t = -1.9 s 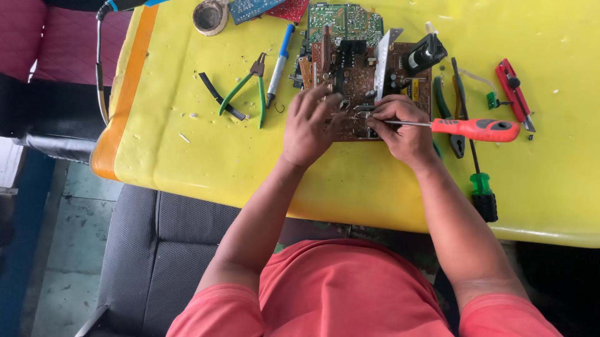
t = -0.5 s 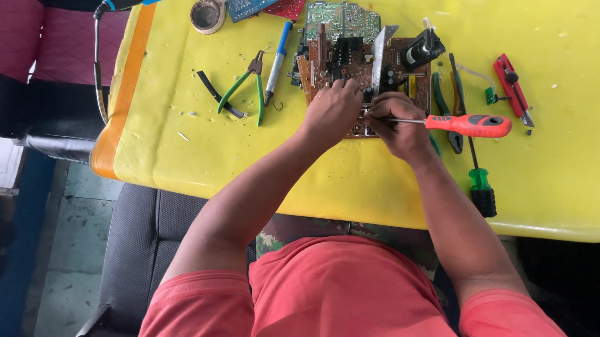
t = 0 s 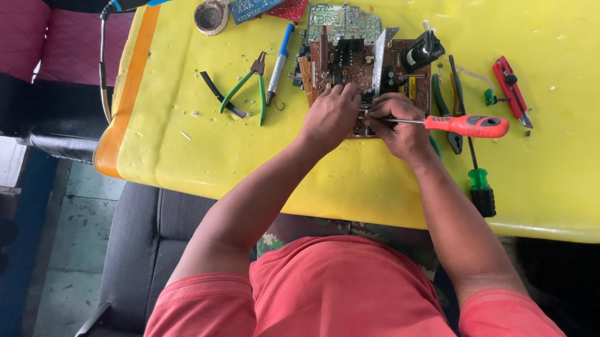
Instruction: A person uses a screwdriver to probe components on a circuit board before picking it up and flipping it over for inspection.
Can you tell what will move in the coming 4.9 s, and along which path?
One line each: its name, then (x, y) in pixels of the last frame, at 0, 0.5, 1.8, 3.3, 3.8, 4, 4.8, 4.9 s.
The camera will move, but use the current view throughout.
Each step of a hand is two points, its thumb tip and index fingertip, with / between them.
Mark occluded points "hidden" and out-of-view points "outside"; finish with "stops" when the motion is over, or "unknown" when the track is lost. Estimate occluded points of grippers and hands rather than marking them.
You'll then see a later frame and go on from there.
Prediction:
red-handled screwdriver: (441, 123) (441, 124) (446, 124) (436, 129) (431, 135) (439, 130) stops
left hand: (348, 106)/(350, 108) (348, 110)/(351, 106) (338, 122)/(340, 102) (337, 129)/(315, 83) stops

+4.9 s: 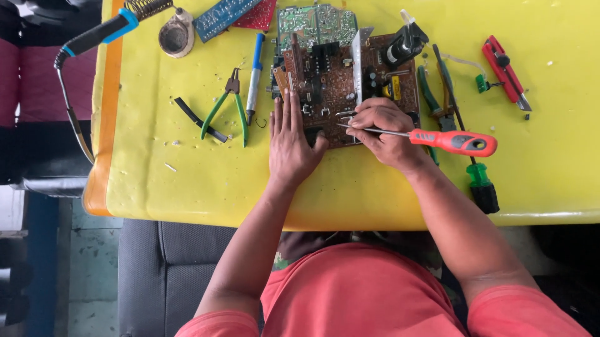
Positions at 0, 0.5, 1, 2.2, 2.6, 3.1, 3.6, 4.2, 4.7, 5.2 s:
red-handled screwdriver: (425, 138) (426, 140) (426, 140) (424, 142) (422, 144) (421, 149) (430, 133) (430, 140) (417, 151) (423, 149)

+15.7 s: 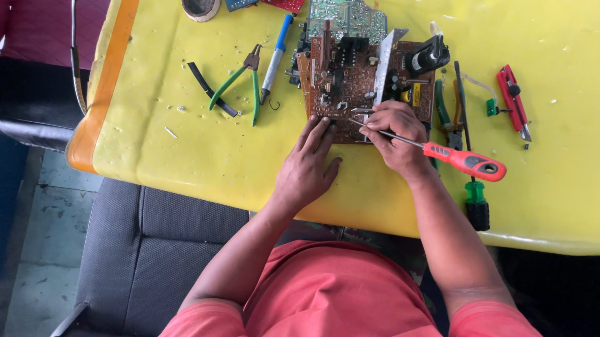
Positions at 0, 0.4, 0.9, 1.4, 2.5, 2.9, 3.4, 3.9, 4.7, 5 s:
red-handled screwdriver: (437, 152) (437, 146) (438, 149) (438, 150) (425, 166) (419, 170) (417, 172) (414, 170) (409, 177) (415, 172)
left hand: (337, 161)/(334, 129) (338, 162)/(333, 129) (339, 157)/(336, 124) (340, 147)/(341, 121) stops

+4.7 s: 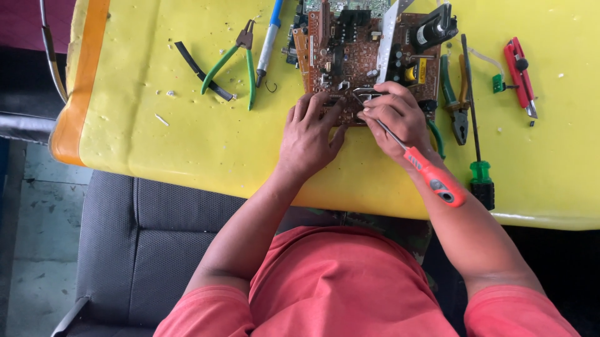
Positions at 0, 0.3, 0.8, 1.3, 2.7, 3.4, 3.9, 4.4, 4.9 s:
red-handled screwdriver: (414, 159) (420, 154) (420, 159) (420, 155) (424, 151) (425, 148) (419, 148) (406, 157) (407, 152)

